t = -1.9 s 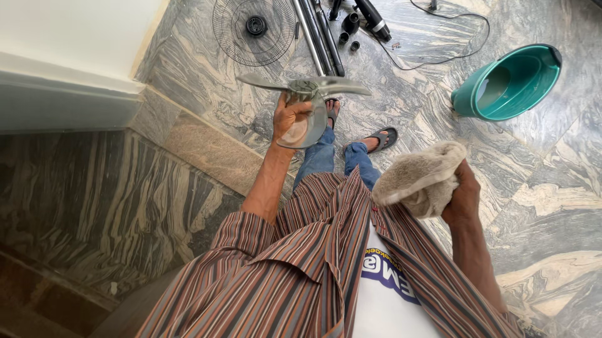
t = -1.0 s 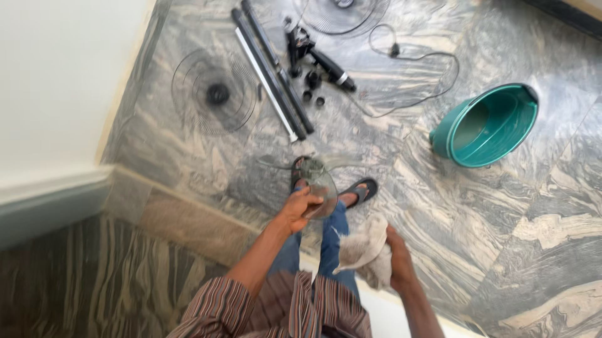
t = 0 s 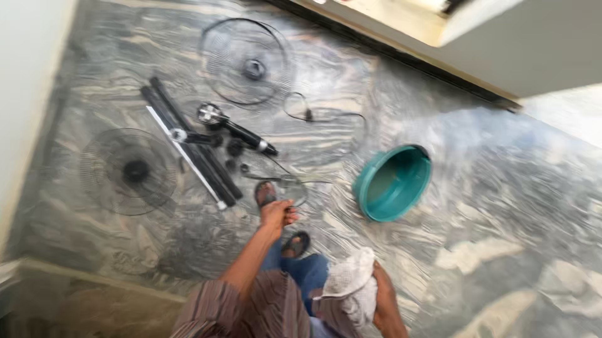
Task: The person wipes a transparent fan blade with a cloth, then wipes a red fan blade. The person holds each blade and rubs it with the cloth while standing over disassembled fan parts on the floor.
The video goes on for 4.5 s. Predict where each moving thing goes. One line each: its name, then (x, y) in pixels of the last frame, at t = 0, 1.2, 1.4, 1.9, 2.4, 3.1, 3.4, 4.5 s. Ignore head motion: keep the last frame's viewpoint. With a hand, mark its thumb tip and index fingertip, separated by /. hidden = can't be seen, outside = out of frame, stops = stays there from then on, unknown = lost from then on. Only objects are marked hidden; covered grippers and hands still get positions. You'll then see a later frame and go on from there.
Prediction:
transparent fan blade: (290, 183) (400, 247) stops
off-white cloth: (352, 284) (336, 131) (324, 139) (321, 157) (414, 170) (396, 231) (475, 229) (410, 217)
red fan blade: hidden hidden outside outside (372, 93) (383, 175) (382, 165) (358, 181)
round black blade cap: hidden hidden hidden outside (373, 91) (384, 176) (388, 166) hidden
left hand: (300, 186)/(300, 193) outside outside (295, 18)/(277, 10) (333, 123)/(319, 106) (368, 186)/(372, 152) (385, 173)/(385, 143) (367, 183)/(360, 163)
right hand: (381, 255)/(363, 247) (358, 128)/(341, 118) (348, 131)/(334, 121) (342, 146)/(325, 139) (430, 152)/(415, 139) (413, 210)/(406, 194) (471, 230)/(509, 203) (428, 204)/(428, 189)

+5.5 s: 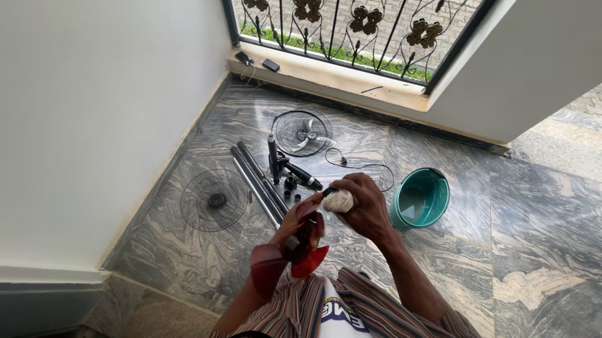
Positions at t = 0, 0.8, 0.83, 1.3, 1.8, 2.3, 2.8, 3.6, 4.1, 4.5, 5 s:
off-white cloth: (339, 201) (453, 196) (454, 195) (361, 199) (349, 189) (341, 197) (353, 195) (361, 204) (370, 218) (375, 221) (377, 216)
red fan blade: (295, 248) (296, 247) (299, 247) (321, 259) (315, 266) (316, 264) (317, 259) (318, 263) (314, 273) (322, 271) (323, 263)
round black blade cap: (328, 192) (325, 196) (327, 197) hidden hidden hidden hidden hidden (355, 214) (357, 224) (355, 212)
left hand: (308, 206)/(323, 194) (299, 216)/(322, 199) (301, 219)/(324, 200) (332, 227)/(346, 218) (339, 217)/(346, 208) (338, 218)/(339, 199) (331, 225)/(342, 205) (342, 222)/(349, 202) (355, 224)/(355, 204) (353, 225)/(359, 216) (352, 219)/(357, 209)
right hand: (329, 209)/(335, 185) (480, 190)/(470, 173) (485, 189)/(476, 171) (349, 206)/(357, 179) (352, 179)/(356, 170) (350, 194)/(354, 180) (357, 205)/(354, 189) (358, 215)/(353, 196) (364, 205)/(362, 195) (365, 215)/(364, 205) (369, 209)/(367, 200)

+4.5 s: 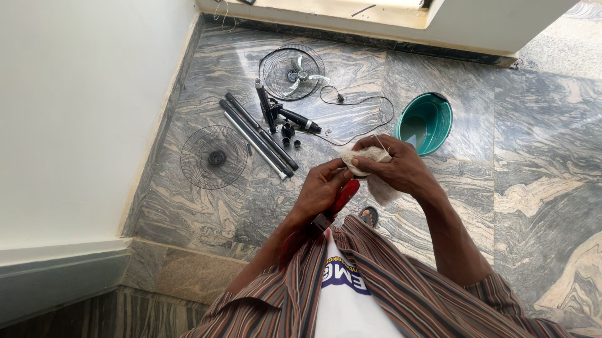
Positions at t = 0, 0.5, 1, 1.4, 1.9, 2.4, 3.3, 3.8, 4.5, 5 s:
off-white cloth: (372, 167) (373, 162) (357, 158) (349, 141) (344, 135) (358, 145) (359, 148) (363, 153) (354, 158) (355, 154)
red fan blade: (321, 223) (321, 216) (311, 210) (308, 204) (313, 204) (316, 212) (321, 216) (317, 220) (309, 212) (312, 220)
round black blade cap: (353, 172) (350, 160) (340, 147) (328, 144) (327, 134) (344, 148) (346, 150) (348, 150) (335, 159) (341, 157)
left hand: (349, 173)/(356, 162) (348, 168)/(352, 156) (321, 163)/(334, 145) (297, 186)/(318, 144) (313, 158)/(330, 144) (332, 149)/(343, 141) (343, 158)/(346, 142) (336, 161)/(343, 149) (322, 161)/(333, 165) (330, 153)/(346, 150)
right hand: (360, 162)/(359, 151) (364, 155)/(362, 145) (355, 139)/(351, 133) (346, 147)/(342, 129) (339, 153)/(336, 130) (347, 133)/(352, 125) (352, 141)/(351, 130) (362, 145)/(356, 128) (345, 176)/(343, 144) (344, 154)/(354, 142)

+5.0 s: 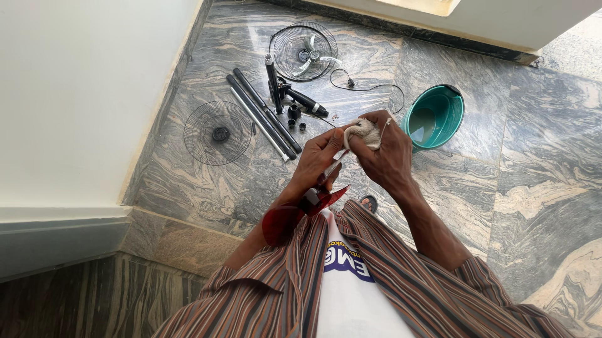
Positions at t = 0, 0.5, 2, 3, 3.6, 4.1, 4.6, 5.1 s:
off-white cloth: (363, 135) (376, 147) (365, 142) (373, 151) (380, 160) (386, 141) (345, 108) (298, 88)
red fan blade: (312, 200) (312, 197) (321, 204) (322, 207) (328, 208) (335, 182) (314, 156) (314, 170)
round black blade cap: (348, 138) (358, 137) (344, 143) (348, 137) (355, 135) (356, 58) (322, 34) (281, 29)
left hand: (337, 133)/(353, 131) (334, 142)/(349, 126) (334, 128)/(350, 141) (344, 133)/(361, 145) (350, 136)/(372, 150) (349, 109)/(371, 138) (319, 117)/(329, 129) (302, 150)/(310, 154)
right hand: (352, 135)/(364, 123) (372, 135)/(368, 117) (353, 137)/(362, 129) (359, 151)/(366, 132) (381, 146)/(373, 138) (373, 120)/(370, 111) (337, 80)/(340, 85) (289, 63)/(292, 67)

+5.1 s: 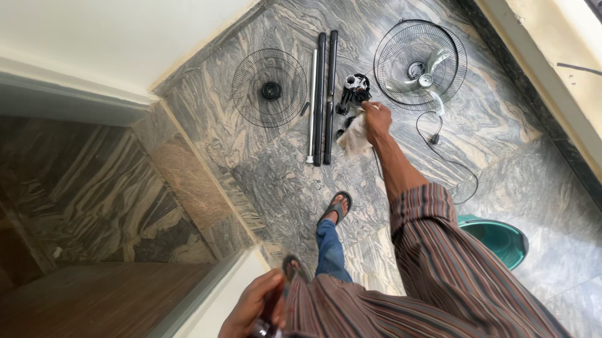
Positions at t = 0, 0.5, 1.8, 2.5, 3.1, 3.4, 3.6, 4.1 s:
off-white cloth: (355, 137) (346, 127) outside outside outside outside outside outside
red fan blade: (268, 321) hidden outside outside outside outside outside outside
round black blade cap: (362, 97) (345, 82) outside stops
left hand: (278, 276)/(284, 286) (250, 303)/(262, 305) outside/(241, 336) outside outside outside outside outside
right hand: (364, 102)/(365, 105) (343, 89)/(347, 93) outside outside outside outside outside unknown

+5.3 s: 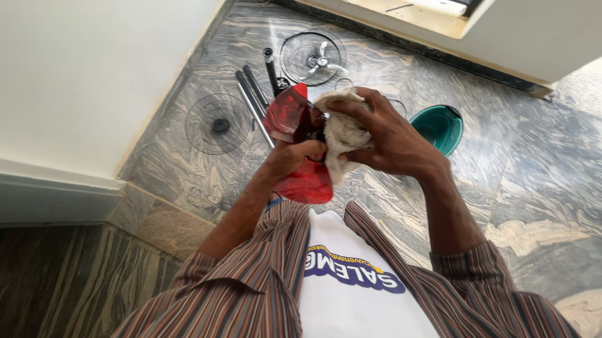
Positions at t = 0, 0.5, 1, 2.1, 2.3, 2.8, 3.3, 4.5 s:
off-white cloth: (343, 131) (412, 117) (394, 122) (414, 110) (416, 114) (403, 125) (349, 140) (424, 118)
red fan blade: (309, 143) (302, 130) (337, 139) (338, 143) (332, 138) (315, 122) (323, 118) (338, 113)
left hand: (321, 147)/(329, 114) (303, 123)/(303, 82) (343, 123)/(349, 107) (341, 133)/(349, 125) (333, 126)/(337, 109) (315, 108)/(321, 99) (342, 114)/(342, 98) (343, 120)/(347, 117)
right hand: (348, 159)/(338, 111) (412, 133)/(428, 94) (383, 133)/(392, 107) (381, 133)/(396, 95) (391, 140)/(406, 103) (395, 128)/(421, 104) (332, 150)/(363, 99) (445, 129)/(430, 95)

